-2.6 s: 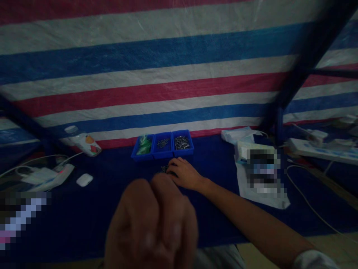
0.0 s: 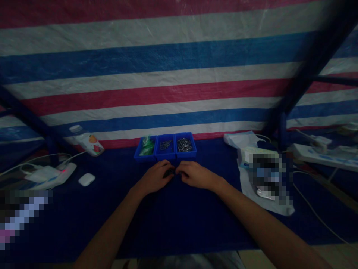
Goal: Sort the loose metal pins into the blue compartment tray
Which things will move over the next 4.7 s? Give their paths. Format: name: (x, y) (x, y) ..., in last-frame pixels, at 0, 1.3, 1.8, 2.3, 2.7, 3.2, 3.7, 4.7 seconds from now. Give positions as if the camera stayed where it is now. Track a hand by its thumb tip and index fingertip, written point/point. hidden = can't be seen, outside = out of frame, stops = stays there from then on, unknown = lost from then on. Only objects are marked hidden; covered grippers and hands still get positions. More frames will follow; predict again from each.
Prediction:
pile of loose metal pins: (172, 173) (172, 173) (172, 173) (172, 173) (172, 173) (172, 173) (166, 174) (187, 188)
left hand: (173, 174)/(176, 171) (173, 175)/(175, 171) (173, 176)/(171, 165) (170, 173)/(170, 167) (170, 171)/(171, 167) (170, 172)/(171, 167) (170, 172)/(172, 169) (186, 185)/(191, 185)
right hand: (183, 175)/(175, 174) (173, 167)/(171, 167) (174, 168)/(172, 169) (180, 168)/(172, 161) (177, 164)/(171, 160) (178, 158)/(180, 164) (175, 165)/(173, 164) (191, 170)/(184, 165)

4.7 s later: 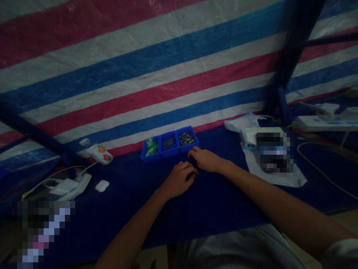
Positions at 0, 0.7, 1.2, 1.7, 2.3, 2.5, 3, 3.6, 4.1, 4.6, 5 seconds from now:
pile of loose metal pins: (191, 176) (192, 176) (197, 183) (194, 183) (186, 178) (189, 177) stops
thin metal pin: hidden hidden hidden hidden hidden (181, 155) (173, 155) (169, 161) (178, 157) (176, 150) hidden
left hand: (194, 176)/(198, 175) (192, 185)/(190, 161) (204, 195)/(204, 170) (202, 184)/(204, 185) (192, 178)/(196, 174) (179, 164)/(183, 161) (161, 160)/(166, 165) (167, 163)/(168, 160) (176, 162)/(177, 163) (151, 151)/(154, 145) (170, 157)/(172, 157)
right hand: (196, 161)/(189, 158) (198, 159)/(190, 159) (193, 155)/(188, 156) (190, 159)/(187, 157) (184, 156)/(181, 154) (184, 150)/(182, 148) (177, 150)/(180, 156) (181, 167)/(179, 166) (179, 156)/(183, 163) (179, 149)/(181, 156) (190, 167)/(188, 168)

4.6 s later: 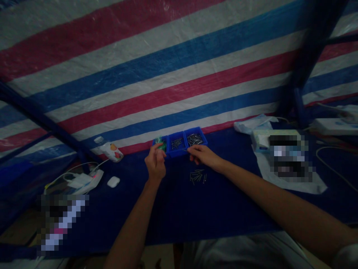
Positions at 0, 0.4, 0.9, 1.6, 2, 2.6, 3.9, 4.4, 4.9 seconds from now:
left hand: (161, 150)/(164, 145) (179, 157)/(180, 157) (182, 159)/(184, 159) (181, 158)/(182, 159) (182, 158)/(183, 160) (177, 156)/(179, 157) (194, 175)/(197, 173) (195, 173)/(198, 173) (194, 170)/(196, 172)
right hand: (187, 149)/(189, 157) (198, 167)/(196, 168) (203, 160)/(199, 163) (202, 161)/(197, 164) (196, 157)/(193, 157) (187, 146)/(188, 154) (203, 183)/(195, 174) (206, 176)/(198, 177) (206, 175)/(200, 177)

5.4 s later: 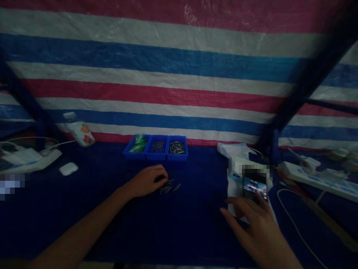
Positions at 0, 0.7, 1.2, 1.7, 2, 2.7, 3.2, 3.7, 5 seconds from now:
thin metal pin: hidden (165, 166) (164, 168) (162, 168) (165, 167) (156, 145) hidden hidden hidden
left hand: (165, 179)/(167, 181) (161, 166)/(164, 166) (160, 169)/(162, 170) (159, 169)/(159, 170) (159, 165)/(160, 163) (148, 154)/(149, 156) (159, 179)/(160, 176) (160, 182)/(160, 181) (161, 180)/(162, 180)
right hand: (222, 207)/(223, 202) (168, 163)/(165, 163) (166, 167)/(163, 161) (164, 168)/(163, 169) (166, 163)/(169, 171) (158, 143)/(159, 149) (167, 185)/(168, 179) (170, 185)/(168, 183) (176, 175)/(171, 178)

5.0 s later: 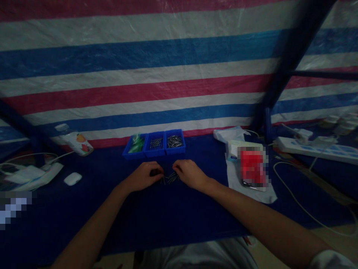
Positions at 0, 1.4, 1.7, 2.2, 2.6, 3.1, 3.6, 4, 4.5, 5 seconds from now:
right hand: (176, 167)/(173, 171) (175, 166)/(170, 163) (175, 166)/(169, 163) (175, 165)/(170, 160) (174, 165)/(169, 161) (174, 166)/(169, 162) stops

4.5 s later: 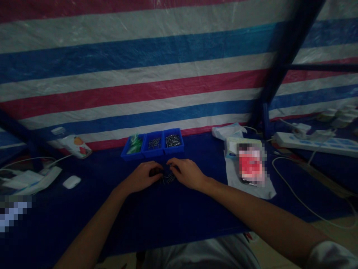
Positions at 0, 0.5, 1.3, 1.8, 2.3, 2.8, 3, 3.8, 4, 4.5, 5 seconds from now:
thin metal pin: hidden hidden (168, 165) (156, 142) hidden hidden hidden hidden hidden hidden hidden
left hand: (162, 174)/(164, 171) (162, 174)/(163, 172) (161, 174)/(163, 171) (157, 169)/(158, 166) (159, 169)/(161, 165) (160, 170)/(161, 167) (161, 170)/(162, 168) (162, 174)/(164, 176) stops
right hand: (172, 167)/(166, 163) (172, 167)/(166, 163) (171, 165)/(166, 163) (158, 141)/(159, 148) (258, 178)/(262, 167) (260, 181)/(265, 170) (258, 181)/(261, 173) (169, 185)/(167, 175) (170, 182)/(169, 177) (170, 179)/(169, 177) (170, 179)/(170, 177)

